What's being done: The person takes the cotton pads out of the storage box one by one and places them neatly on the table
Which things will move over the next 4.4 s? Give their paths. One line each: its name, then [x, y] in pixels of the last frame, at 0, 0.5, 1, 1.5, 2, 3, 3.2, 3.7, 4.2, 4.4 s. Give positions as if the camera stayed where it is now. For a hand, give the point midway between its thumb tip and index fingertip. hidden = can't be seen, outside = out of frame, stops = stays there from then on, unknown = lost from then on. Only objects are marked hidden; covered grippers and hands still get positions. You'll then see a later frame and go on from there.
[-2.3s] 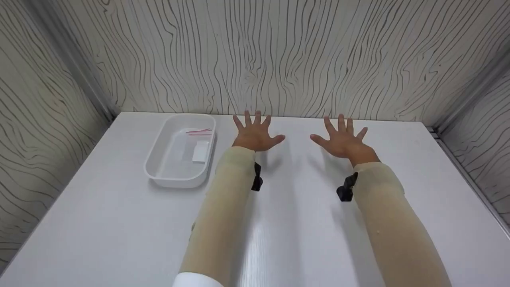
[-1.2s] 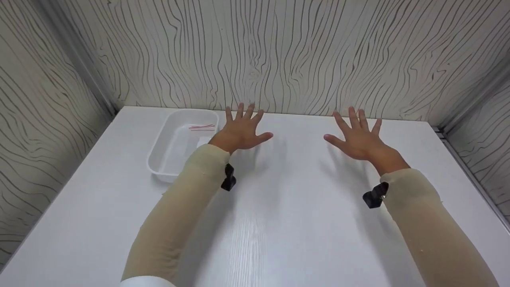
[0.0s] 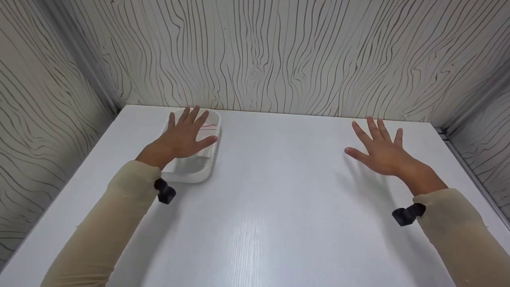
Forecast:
white plastic storage box: [194, 148] [194, 148] [194, 148] [194, 148] hidden hidden [199, 153] [206, 160] [215, 166] [216, 167]
cotton pad in clear zip bag: [206, 134] [206, 134] [206, 134] [206, 134] [206, 134] [211, 147] [212, 150] [219, 157] [226, 163] [228, 164]
left hand: [218, 131] [194, 143] [185, 155] [183, 161] unknown

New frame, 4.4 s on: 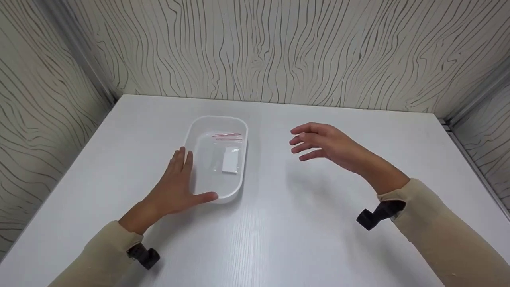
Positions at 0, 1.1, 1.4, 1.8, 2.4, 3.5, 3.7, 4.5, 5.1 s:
white plastic storage box: [216, 159] [222, 167] stops
cotton pad in clear zip bag: [228, 155] [235, 164] [235, 164] [235, 164] [235, 164] [235, 164] [235, 164] [232, 167] [230, 170]
right hand: [301, 143] [264, 144] [259, 145] [250, 143] [238, 144] [228, 153] [227, 156] [230, 161] [234, 167]

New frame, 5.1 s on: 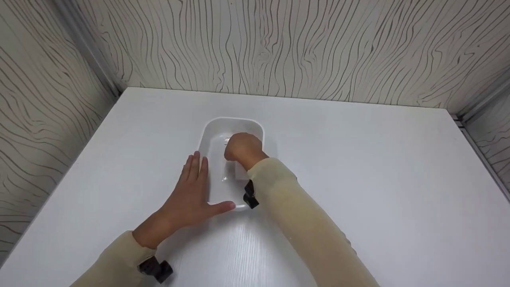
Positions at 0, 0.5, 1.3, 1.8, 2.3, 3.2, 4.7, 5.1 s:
cotton pad in clear zip bag: [237, 165] [235, 166] [234, 169] [234, 165] [233, 160] [231, 158] [239, 141] [241, 141]
right hand: [240, 162] [242, 162] [245, 165] [244, 164] [244, 151] [236, 157] [244, 138] [246, 138]

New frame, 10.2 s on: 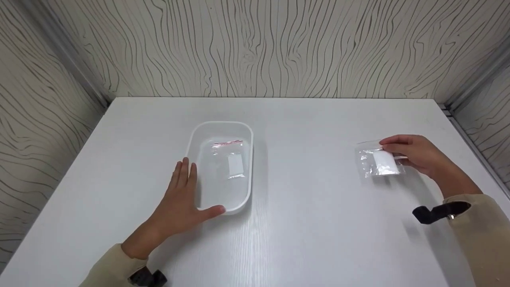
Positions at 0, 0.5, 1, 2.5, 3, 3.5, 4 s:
cotton pad in clear zip bag: [379, 159] [390, 162] [397, 164] [415, 173] stops
right hand: [383, 154] [394, 155] [401, 158] [418, 169] [418, 171] [421, 169] [422, 168]

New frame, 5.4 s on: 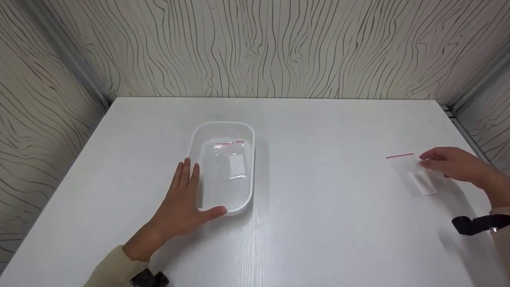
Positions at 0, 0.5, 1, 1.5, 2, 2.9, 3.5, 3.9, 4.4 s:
right hand: [426, 167] [419, 165] [406, 162] [393, 160] [388, 158] [376, 158] [370, 157] [365, 157] [358, 157]

